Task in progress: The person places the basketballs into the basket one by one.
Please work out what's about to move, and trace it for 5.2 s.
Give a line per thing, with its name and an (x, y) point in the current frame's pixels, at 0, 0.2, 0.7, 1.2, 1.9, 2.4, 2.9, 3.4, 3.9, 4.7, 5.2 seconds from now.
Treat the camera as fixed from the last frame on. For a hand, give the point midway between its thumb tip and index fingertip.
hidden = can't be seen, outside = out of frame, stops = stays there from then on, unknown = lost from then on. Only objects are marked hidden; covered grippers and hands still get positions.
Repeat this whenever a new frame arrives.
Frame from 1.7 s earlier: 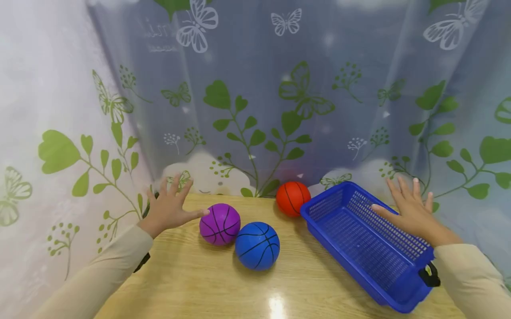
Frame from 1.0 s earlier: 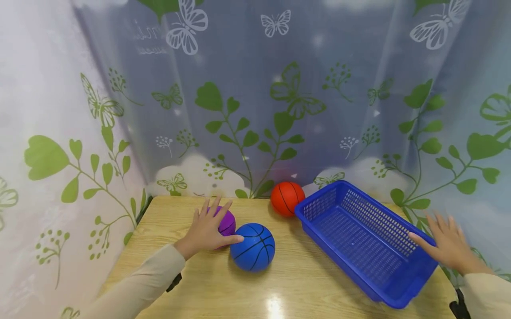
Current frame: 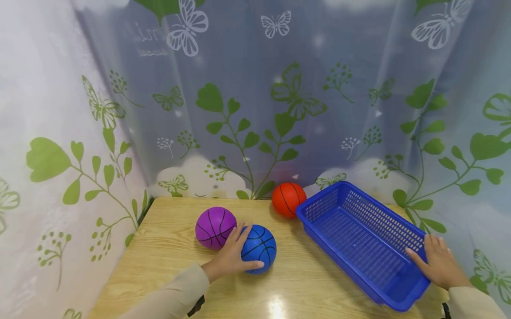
blue basketball: (255, 248) (256, 248) (257, 249) (260, 245) (306, 224) (349, 222) (377, 247) (383, 264) (385, 265) (384, 265) (376, 261)
left hand: (257, 238) (259, 239) (259, 241) (263, 237) (303, 215) (343, 213) (372, 236) (379, 259) (383, 263) (382, 260) (349, 234)

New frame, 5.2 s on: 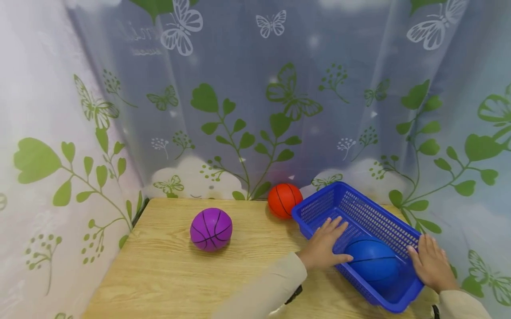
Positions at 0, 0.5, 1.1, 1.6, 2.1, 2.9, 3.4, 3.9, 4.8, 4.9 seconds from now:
purple basketball: (211, 229) (211, 229) (211, 229) (199, 232) (199, 232) (249, 209) (302, 205) (325, 208) (341, 224) (340, 223)
left hand: (345, 235) (275, 210) (223, 205) (203, 213) (203, 214) (248, 194) (298, 191) (320, 194) (337, 211) (336, 212)

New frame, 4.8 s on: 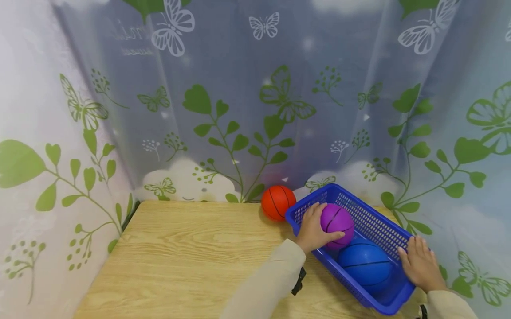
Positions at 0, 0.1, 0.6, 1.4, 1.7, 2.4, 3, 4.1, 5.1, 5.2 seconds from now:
purple basketball: (335, 226) (334, 225) (330, 229) (352, 226) stops
orange basketball: (278, 203) (278, 203) (278, 203) (278, 203) (278, 203) (280, 203) (277, 204) (270, 215) (272, 234) (272, 235)
left hand: (330, 213) (329, 215) (326, 215) (309, 210) (297, 205) (281, 206) (279, 216) (269, 212) (273, 220) (273, 222)

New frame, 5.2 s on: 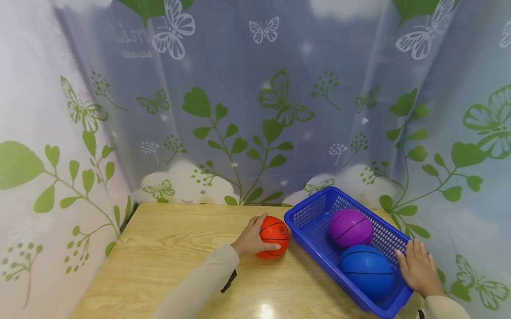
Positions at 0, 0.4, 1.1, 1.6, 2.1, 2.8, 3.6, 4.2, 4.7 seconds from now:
orange basketball: (271, 237) (268, 237) (279, 207) (307, 205) (325, 217) (330, 229) (325, 226) stops
left hand: (272, 224) (269, 223) (280, 197) (306, 195) (320, 205) (327, 219) (317, 213) (318, 214) (313, 215)

